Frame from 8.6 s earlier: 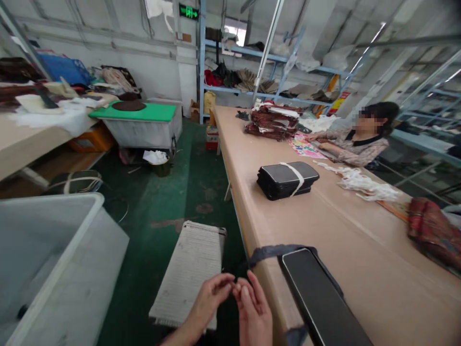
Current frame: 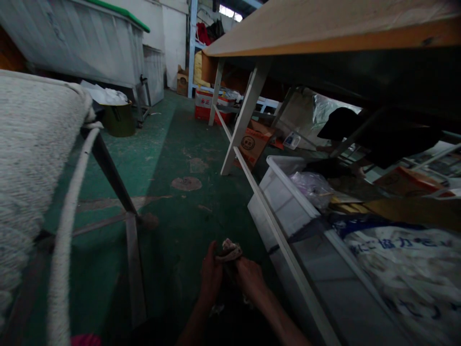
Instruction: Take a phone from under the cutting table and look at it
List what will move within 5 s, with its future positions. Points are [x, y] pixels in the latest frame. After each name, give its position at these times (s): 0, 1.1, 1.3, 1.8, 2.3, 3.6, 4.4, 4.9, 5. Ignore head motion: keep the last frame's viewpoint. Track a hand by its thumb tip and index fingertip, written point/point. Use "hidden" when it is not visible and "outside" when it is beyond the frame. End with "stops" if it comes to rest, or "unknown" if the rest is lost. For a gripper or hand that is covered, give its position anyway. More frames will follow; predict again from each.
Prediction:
brown patterned purse: [230, 272] [229, 272] [230, 273] [234, 277] [220, 286] hidden hidden hidden hidden
smartphone in red case: hidden hidden hidden [261, 251] [223, 256] [219, 251] [226, 254] stops
left hand: [220, 262]/[217, 243] [220, 255]/[224, 250] [221, 255]/[228, 254] [217, 259]/[224, 259] [213, 245]/[227, 255] [204, 246]/[223, 252] [212, 247]/[227, 252] stops
right hand: [236, 266]/[232, 266] [232, 270]/[229, 269] [238, 274]/[235, 276] [284, 257]/[282, 245] [234, 284]/[222, 276] [241, 254]/[236, 248] [240, 244]/[224, 247] stops

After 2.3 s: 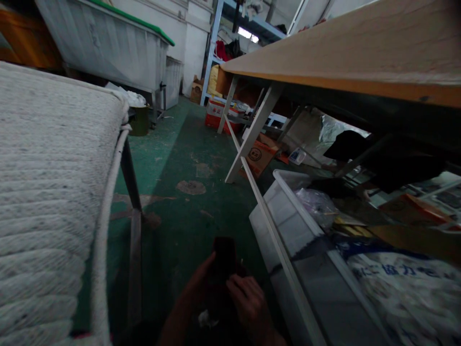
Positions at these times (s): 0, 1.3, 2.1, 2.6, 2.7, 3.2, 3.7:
right hand: [235, 292]/[223, 283] [243, 263]/[238, 257] [243, 253]/[226, 254] [243, 255]/[229, 255] [243, 255]/[229, 255] [241, 258]/[230, 258] [242, 260]/[237, 255]

